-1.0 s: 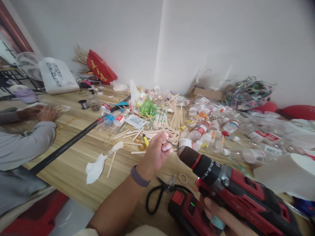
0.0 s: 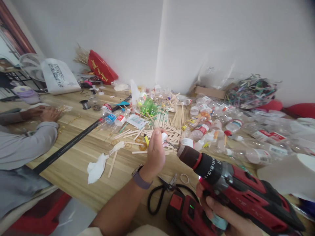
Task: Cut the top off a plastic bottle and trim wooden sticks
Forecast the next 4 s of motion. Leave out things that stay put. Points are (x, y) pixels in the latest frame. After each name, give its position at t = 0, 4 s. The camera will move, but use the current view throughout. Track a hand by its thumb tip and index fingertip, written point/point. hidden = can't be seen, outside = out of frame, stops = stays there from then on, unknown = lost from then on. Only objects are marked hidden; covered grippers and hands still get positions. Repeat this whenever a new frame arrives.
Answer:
left hand: (159, 134)/(166, 136) (156, 122)/(164, 137)

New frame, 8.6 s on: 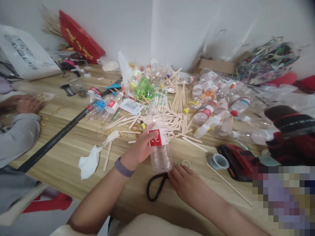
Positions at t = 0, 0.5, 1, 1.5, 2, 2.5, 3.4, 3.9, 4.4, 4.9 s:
clear plastic bottle with red and white label: (159, 142) (152, 148) (156, 159) (157, 160) (156, 160) (156, 160) (156, 163) (156, 164) (158, 164) (161, 166)
black-handled scissors: (163, 178) (211, 165) (212, 154) (192, 172) (188, 175) (187, 176) (185, 167) (180, 172) (176, 172) (175, 170)
left hand: (159, 132)/(157, 123) (152, 133)/(154, 127) (156, 136)/(162, 137) (159, 146)/(163, 134) (159, 146)/(162, 137) (161, 147)/(162, 137) (164, 150)/(162, 138) (165, 150)/(162, 139) (166, 151)/(163, 140) (169, 153)/(165, 142)
right hand: (174, 177)/(168, 172) (206, 166)/(202, 167) (188, 150)/(184, 148) (183, 156)/(177, 153) (186, 158)/(176, 155) (185, 158)/(176, 156) (181, 156)/(177, 164) (182, 157)/(178, 163) (182, 157)/(178, 162) (183, 156)/(176, 160)

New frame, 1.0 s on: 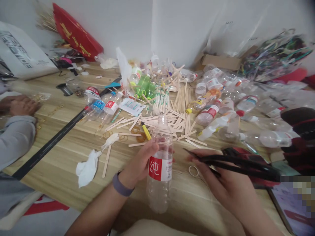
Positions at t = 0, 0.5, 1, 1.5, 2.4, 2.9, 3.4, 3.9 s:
clear plastic bottle with red and white label: (160, 169) (161, 171) (160, 171) (160, 171) (159, 174) (160, 174) (161, 174) (164, 176)
black-handled scissors: (221, 162) (199, 181) (194, 185) (193, 185) (190, 174) (185, 179) (181, 179) (179, 177)
left hand: (158, 143)/(165, 142) (163, 156)/(166, 139) (163, 155)/(166, 143) (165, 157)/(166, 142) (168, 159)/(166, 143) (169, 159)/(165, 144) (170, 159)/(166, 145) (174, 162)/(168, 147)
right hand: (196, 160)/(190, 157) (190, 166)/(183, 162) (194, 167)/(181, 163) (192, 168)/(181, 165) (188, 165)/(183, 173) (188, 166)/(183, 172) (188, 165)/(183, 170) (190, 164)/(181, 168)

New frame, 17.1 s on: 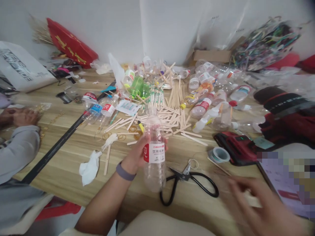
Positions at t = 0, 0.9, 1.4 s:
clear plastic bottle with red and white label: (155, 154) (131, 156) (157, 160)
black-handled scissors: (185, 178) (207, 163) (197, 153)
left hand: (150, 135)/(161, 130) (117, 129)/(148, 126) (150, 138)/(171, 141)
right hand: (229, 179)/(230, 178) (207, 152)/(205, 156) (187, 153)/(199, 147)

